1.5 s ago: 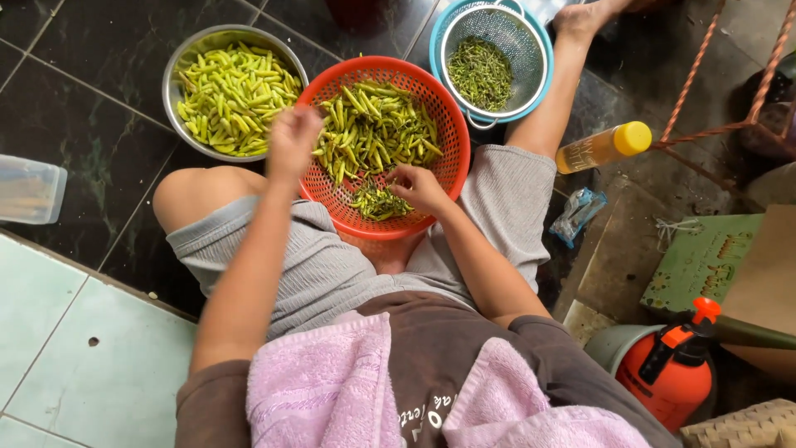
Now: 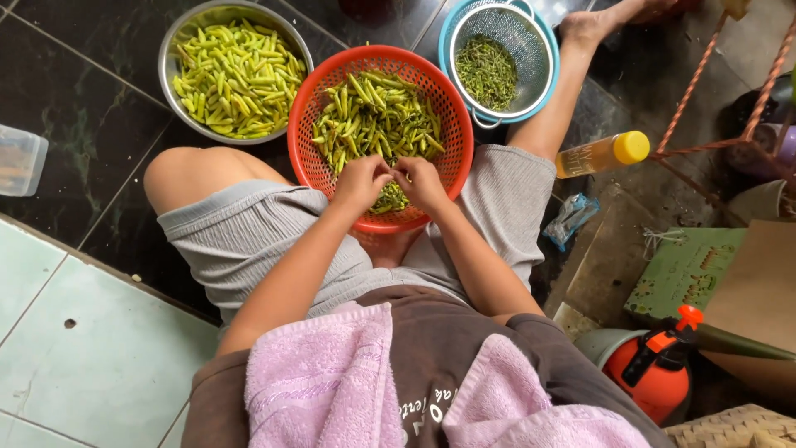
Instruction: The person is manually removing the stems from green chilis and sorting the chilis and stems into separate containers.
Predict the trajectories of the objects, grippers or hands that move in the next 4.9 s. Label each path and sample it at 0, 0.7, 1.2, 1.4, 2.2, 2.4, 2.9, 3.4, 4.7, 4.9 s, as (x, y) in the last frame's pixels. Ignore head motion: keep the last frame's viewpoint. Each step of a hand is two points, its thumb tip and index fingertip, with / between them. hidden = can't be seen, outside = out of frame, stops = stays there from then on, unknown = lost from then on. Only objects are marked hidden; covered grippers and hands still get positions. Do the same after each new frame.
green chili: (391, 173) (372, 173) hidden hidden hidden hidden hidden hidden hidden hidden
green chili: hidden hidden (377, 181) (381, 192) (387, 172) (382, 170) (375, 164) (377, 165) hidden hidden
left hand: (390, 177)/(389, 173) (374, 177)/(376, 177) (366, 164)/(371, 163) (368, 161)/(371, 162) (386, 180)/(385, 173) (394, 183)/(390, 174) (378, 165)/(375, 158) (382, 163)/(379, 157) unknown
right hand: (393, 170)/(394, 175) (386, 191)/(407, 169) (381, 194)/(377, 182) (383, 204)/(377, 195) (393, 174)/(395, 162) (386, 169)/(394, 157) (377, 169)/(380, 160) (384, 165)/(383, 161) (401, 169)/(398, 157) (392, 161)/(395, 145)

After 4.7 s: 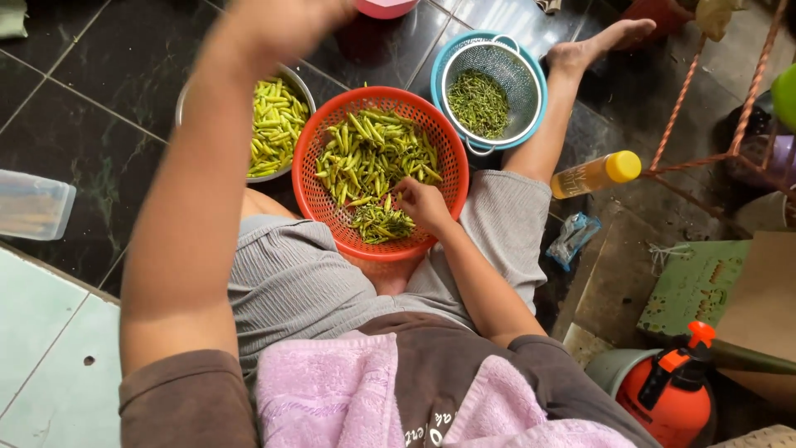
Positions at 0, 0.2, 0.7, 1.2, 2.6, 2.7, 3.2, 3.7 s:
green chili: (396, 195) (389, 197) (387, 201) (349, 185) hidden hidden hidden hidden
green chili: hidden hidden hidden hidden hidden (377, 214) (372, 196) (360, 188)
right hand: (400, 199)/(396, 188) (391, 192)/(394, 177) (387, 190)/(388, 190) (383, 204)/(396, 201) (377, 216)/(386, 205) (372, 217)/(378, 212) (384, 188)/(385, 193) (378, 202)/(384, 200)

